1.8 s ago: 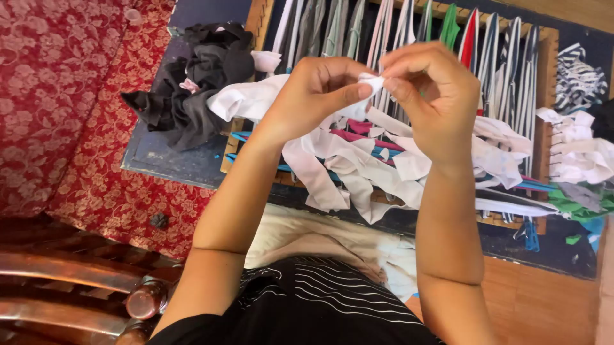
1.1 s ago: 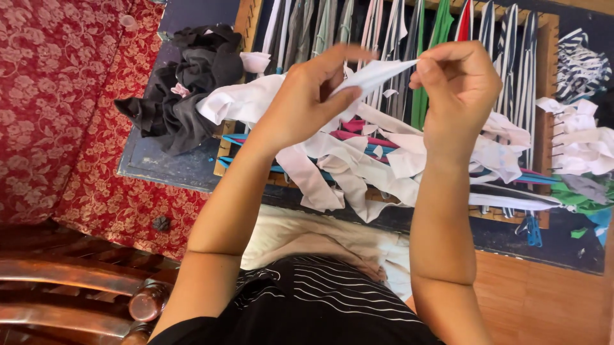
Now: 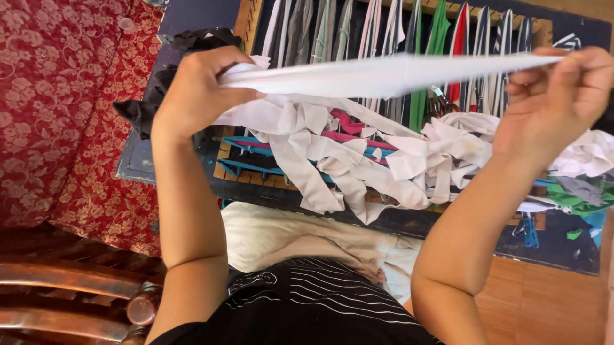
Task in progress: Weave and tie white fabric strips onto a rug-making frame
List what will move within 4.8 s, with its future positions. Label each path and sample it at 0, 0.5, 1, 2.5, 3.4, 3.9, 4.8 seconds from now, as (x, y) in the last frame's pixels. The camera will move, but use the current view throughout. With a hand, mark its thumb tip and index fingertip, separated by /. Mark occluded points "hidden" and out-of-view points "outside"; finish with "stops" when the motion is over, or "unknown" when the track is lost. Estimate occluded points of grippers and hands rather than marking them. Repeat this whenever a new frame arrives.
white fabric strip: (384, 76) (371, 104) (410, 108) (358, 105) (361, 93) (383, 111) (363, 98)
left hand: (255, 98)/(253, 68) (283, 100)/(261, 48) (400, 115)/(399, 117) (315, 72)/(308, 80) (357, 106)/(348, 80) (348, 99)/(353, 101) (361, 98)/(357, 93)
right hand: (575, 59)/(580, 61) (483, 79)/(493, 75) (418, 104)/(421, 101) (427, 136)/(430, 130) (371, 92)/(367, 96) (394, 83)/(388, 87) (364, 101)/(364, 96)

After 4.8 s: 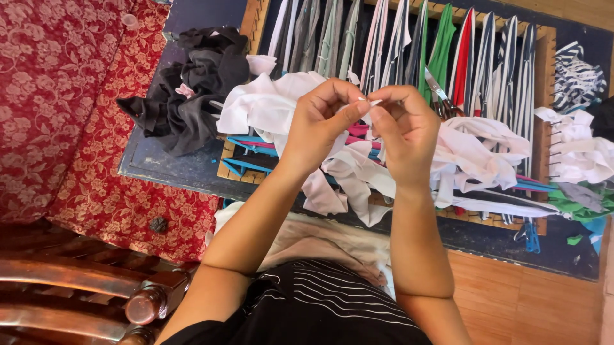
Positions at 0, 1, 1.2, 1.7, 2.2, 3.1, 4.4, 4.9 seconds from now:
white fabric strip: (372, 105) (373, 114) (361, 124) (369, 127) (377, 132) (376, 129) (370, 118) (362, 122)
left hand: (371, 106)/(366, 101) (353, 111)/(350, 107) (353, 112)/(354, 107) (359, 108)/(362, 106) (372, 125)/(376, 126) (370, 131)/(368, 121) (363, 115)/(365, 117) (362, 112)/(369, 117)
right hand: (373, 108)/(373, 103) (366, 111)/(371, 96) (354, 118)/(355, 111) (356, 136)/(355, 138) (382, 122)/(379, 125) (375, 125)/(374, 119) (378, 108)/(369, 109) (372, 103)/(371, 112)

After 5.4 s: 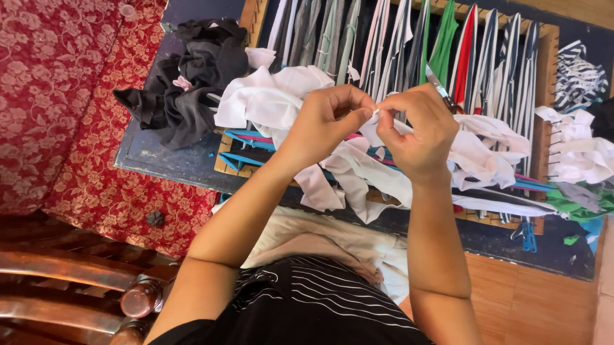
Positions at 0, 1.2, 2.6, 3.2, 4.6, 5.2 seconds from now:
white fabric strip: (374, 120) (371, 128) (374, 179) (378, 158) (373, 149) (378, 150)
left hand: (367, 115)/(371, 115) (368, 118)/(354, 117) (365, 181)/(347, 190) (363, 151)/(373, 171) (369, 147)/(368, 162) (365, 151)/(360, 164)
right hand: (389, 99)/(381, 111) (368, 136)/(368, 148) (369, 189)/(384, 195) (386, 153)/(384, 159) (376, 146)/(374, 146) (390, 131)/(388, 132)

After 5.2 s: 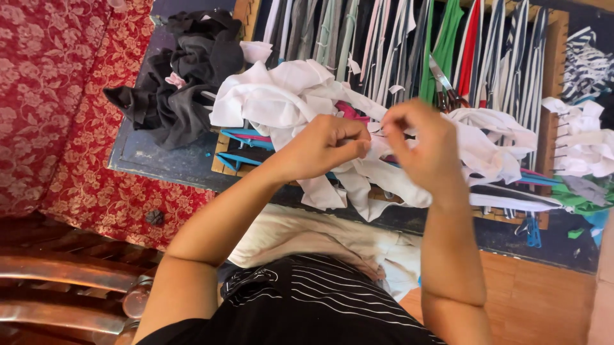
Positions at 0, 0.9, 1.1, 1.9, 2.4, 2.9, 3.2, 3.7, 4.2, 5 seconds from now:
white fabric strip: (377, 144) (360, 123) (360, 121) (358, 116) (359, 115) (352, 110) (369, 111) (360, 110) (364, 130) (358, 114)
orange-handled scissors: (444, 89) (493, 83) (545, 74) (377, 129) (381, 130) (393, 127) (397, 112) (382, 93) (394, 102) (375, 141)
left hand: (364, 145)/(359, 159) (342, 108)/(341, 100) (344, 100)/(346, 96) (358, 88)/(358, 83) (357, 84)/(357, 84) (337, 89)/(345, 78) (345, 121)/(364, 92) (346, 134)/(364, 95) (362, 133)/(364, 127) (359, 111)/(357, 103)
right hand: (390, 123)/(387, 124) (488, 100)/(509, 78) (519, 99)/(531, 62) (365, 173)/(385, 125) (371, 168)/(389, 131) (383, 162)/(395, 128) (378, 153)/(390, 111) (356, 128)/(386, 88) (365, 130)/(402, 89) (360, 183)/(382, 140)

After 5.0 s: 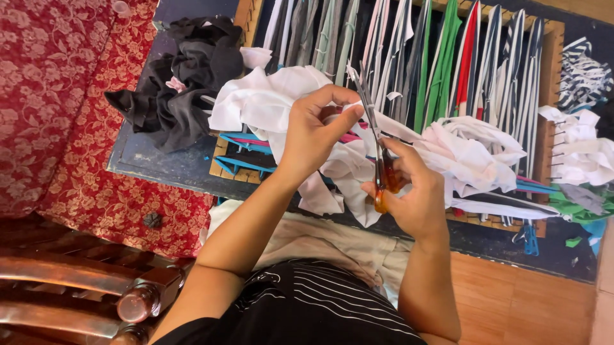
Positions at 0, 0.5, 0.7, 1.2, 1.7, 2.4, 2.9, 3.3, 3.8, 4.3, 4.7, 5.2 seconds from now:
white fabric strip: (359, 117) (351, 108) (348, 109) (397, 135) (440, 97) (417, 86) (410, 122) (484, 108) (455, 102) (445, 92) (443, 98) (404, 129)
orange-handled scissors: (376, 144) (421, 108) (442, 82) (444, 95) stops
left hand: (360, 114)/(359, 106) (342, 96)/(348, 91) (338, 101)/(337, 82) (402, 121)/(409, 103) (310, 66)/(301, 75) (333, 85)/(322, 87) (262, 79)/(273, 66) (439, 154)/(469, 122) (336, 84)/(335, 85) (322, 58)/(317, 56) (324, 66)/(316, 45) (365, 101)/(366, 80)
right hand: (361, 185)/(383, 142) (406, 139)/(423, 100) (446, 114)/(457, 82) (406, 117)/(397, 67) (607, 128)/(594, 124) (498, 91)/(490, 97) (612, 133)/(594, 132) (512, 108)/(521, 93) outside/(609, 156) outside/(609, 132) (609, 156)/(603, 150) (463, 122)/(465, 112)

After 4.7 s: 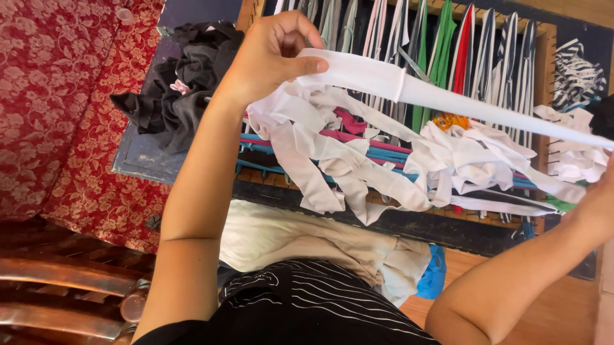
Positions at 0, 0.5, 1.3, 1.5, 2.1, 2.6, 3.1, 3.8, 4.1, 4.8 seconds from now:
white fabric strip: (441, 100) (402, 129) (359, 102) (364, 104) (386, 92) (397, 106) (398, 110) (423, 105) (441, 101) (451, 90)
white fabric strip: hidden hidden hidden hidden (314, 87) (313, 106) (373, 83) (371, 69) (366, 53) (348, 37)
left hand: (324, 69)/(316, 50) (364, 102)/(364, 82) (353, 90)/(326, 80) (347, 89)/(327, 80) (306, 116)/(307, 101) (308, 89)/(308, 90) (378, 66)/(381, 59) (334, 95)/(342, 85) (303, 69)/(306, 66) (217, 27)/(218, 21)
right hand: (609, 156)/(603, 150) (461, 123)/(462, 112) (350, 108)/(354, 89) (353, 107)/(361, 104) (365, 93)/(367, 88) (386, 80)/(387, 73) (402, 82)/(399, 76) (446, 54)/(453, 52) (488, 52)/(495, 48) (508, 49)/(515, 44)

